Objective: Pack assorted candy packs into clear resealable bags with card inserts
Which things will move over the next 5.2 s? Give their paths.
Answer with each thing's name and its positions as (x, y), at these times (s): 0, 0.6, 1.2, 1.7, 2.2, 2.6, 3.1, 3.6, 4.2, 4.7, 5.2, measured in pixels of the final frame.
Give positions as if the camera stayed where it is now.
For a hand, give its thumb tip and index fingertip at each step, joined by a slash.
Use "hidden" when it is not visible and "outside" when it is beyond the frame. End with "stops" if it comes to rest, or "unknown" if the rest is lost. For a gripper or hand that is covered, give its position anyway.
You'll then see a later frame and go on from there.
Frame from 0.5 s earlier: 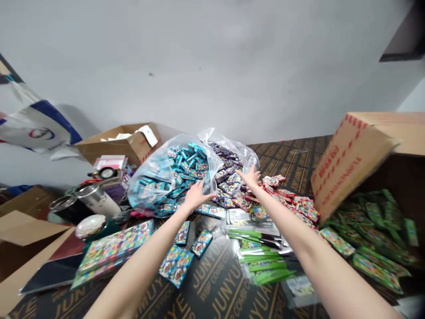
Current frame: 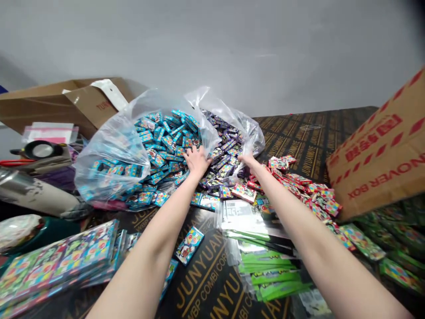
clear bag with printed card insert: hidden hidden hidden hidden (251, 293) outside outside outside outside outside outside
large plastic bag of blue candy packs: (146, 151) (139, 159) (134, 161) (130, 169) stops
large plastic bag of purple candy packs: (228, 137) (223, 137) (230, 148) (234, 149) (234, 149) (239, 154) (234, 150) (237, 152) stops
red candy pack: hidden hidden hidden (239, 208) outside outside outside outside outside outside outside
left hand: (211, 158)/(203, 149) (207, 181)/(202, 184) (201, 183)/(192, 182) (259, 253)/(256, 223) outside unknown
right hand: (239, 157)/(241, 146) (238, 161)/(236, 158) (263, 170)/(265, 170) (277, 182)/(278, 181) (292, 236)/(288, 211) (237, 205)/(240, 182) (223, 167)/(228, 160) (198, 204)/(201, 190) outside unknown

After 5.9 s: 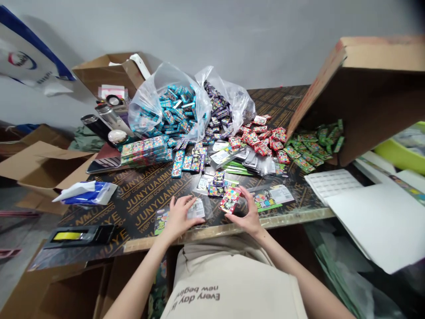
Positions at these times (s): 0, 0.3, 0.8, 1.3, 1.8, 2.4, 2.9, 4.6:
clear bag with printed card insert: (181, 214) (177, 216) (177, 216) (198, 207) (211, 208) (206, 209) (203, 207) (202, 210)
red candy pack: (230, 199) (228, 201) (221, 220) (226, 198) (228, 206) hidden hidden hidden
green candy pack: hidden hidden hidden hidden hidden (288, 150) (285, 147) (233, 175)
left hand: (204, 217)/(200, 198) (224, 210)/(222, 202) (216, 207)/(210, 193) (205, 219)/(203, 187) (210, 216)/(207, 184) (211, 215)/(213, 193) (215, 211)/(213, 193) (204, 217)/(202, 191)
right hand: (228, 213)/(241, 187) (226, 217)/(235, 188) (223, 234)/(215, 203) (224, 214)/(226, 186) (232, 222)/(227, 191) (283, 156)/(289, 150) (290, 150)/(288, 150) (246, 185)/(243, 170)

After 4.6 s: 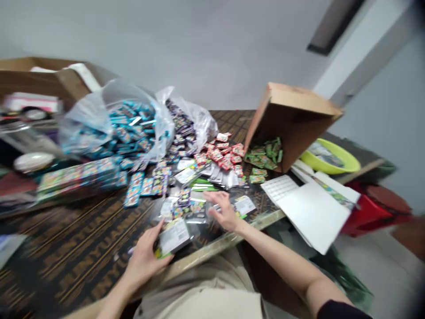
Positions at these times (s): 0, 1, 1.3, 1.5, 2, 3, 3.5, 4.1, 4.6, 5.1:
clear bag with printed card insert: (166, 242) (171, 240) (172, 239) (173, 239) (165, 237) (178, 235) (189, 235) (160, 235) stops
cardboard box with red print: (290, 122) (315, 124) (308, 117) (296, 118) (293, 124) stops
white barcode label sheet: (279, 188) (279, 188) (279, 188) (279, 188) (279, 188) (279, 188) (279, 188) (280, 186) (280, 185) (228, 205)
right hand: (212, 204)/(208, 189) (292, 152)/(291, 153) (296, 126)/(292, 127) (294, 120)/(287, 119) (202, 214)/(201, 205) (187, 207)/(184, 206) (192, 221)/(183, 214) (274, 194)/(278, 196) (270, 196)/(266, 194) (241, 218)/(245, 199)

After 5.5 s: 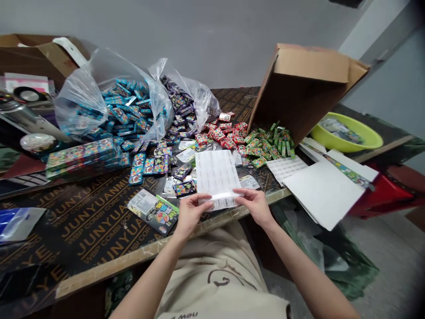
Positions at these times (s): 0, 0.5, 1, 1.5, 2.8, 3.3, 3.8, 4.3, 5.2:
white barcode label sheet: (217, 178) (228, 223) (226, 221) (220, 210) (231, 198) (228, 196) (228, 193) (228, 193) (225, 197)
left hand: (215, 202)/(211, 199) (213, 196)/(209, 206) (217, 202)/(212, 205) (206, 191)/(202, 192) (215, 185)/(214, 175) (215, 184)/(213, 175) (214, 185)/(213, 174) (214, 184)/(212, 174) (146, 194)/(139, 188)
right hand: (235, 199)/(233, 191) (242, 194)/(244, 196) (233, 192)/(232, 180) (245, 195)/(244, 181) (220, 180)/(216, 179) (217, 180)/(210, 169) (222, 178)/(218, 164) (222, 177)/(222, 159) (237, 176)/(252, 156)

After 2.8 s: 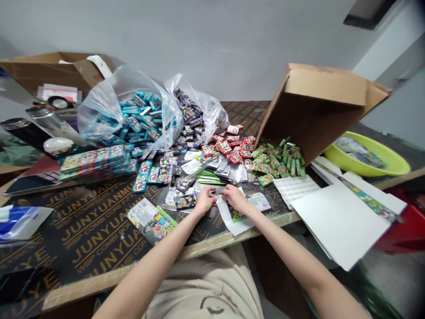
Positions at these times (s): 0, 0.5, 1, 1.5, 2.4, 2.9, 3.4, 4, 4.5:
clear bag with printed card insert: (153, 222) (153, 222) (153, 222) (153, 222) (155, 230) (163, 225) (159, 245) (162, 242) (161, 205)
white barcode label sheet: (234, 218) (228, 216) (224, 215) (224, 215) (205, 224) stops
left hand: (218, 200)/(217, 190) (218, 200)/(217, 189) (218, 200)/(217, 188) (217, 199)/(216, 187) (147, 204)/(142, 197) (156, 206)/(160, 199) (170, 214)/(175, 209) (178, 208)/(178, 199) (139, 217)/(141, 210)
right hand: (223, 195)/(220, 194) (221, 196)/(214, 184) (225, 194)/(222, 180) (226, 193)/(227, 175) (241, 196)/(259, 175) (193, 189)/(208, 147) (170, 211)/(164, 165) (179, 196)/(183, 160) (201, 195)/(224, 175)

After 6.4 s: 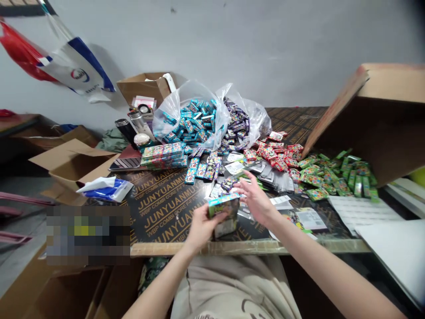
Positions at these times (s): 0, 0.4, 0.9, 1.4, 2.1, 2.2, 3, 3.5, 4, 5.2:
clear bag with printed card insert: (224, 215) (153, 183) (162, 175) stops
clear bag with printed card insert: (247, 196) (247, 196) (235, 193) (251, 198) (245, 226) (245, 226) (244, 222) (246, 206) (249, 208) (256, 212)
left hand: (226, 212)/(226, 205) (167, 186)/(170, 177) (220, 205)/(218, 190) (237, 211)/(236, 182) (238, 229)/(245, 207) (240, 230)/(246, 212) (223, 208)/(219, 223) (236, 206)/(234, 192) (230, 191)/(234, 193) (233, 205)/(234, 207)
right hand: (243, 180)/(245, 170) (248, 192)/(247, 188) (241, 207)/(248, 195) (280, 198)/(272, 205) (242, 222)/(247, 216) (244, 228)/(241, 212) (235, 214)/(229, 204) (241, 195)/(241, 186) (248, 193)/(243, 190) (253, 215)/(251, 196)

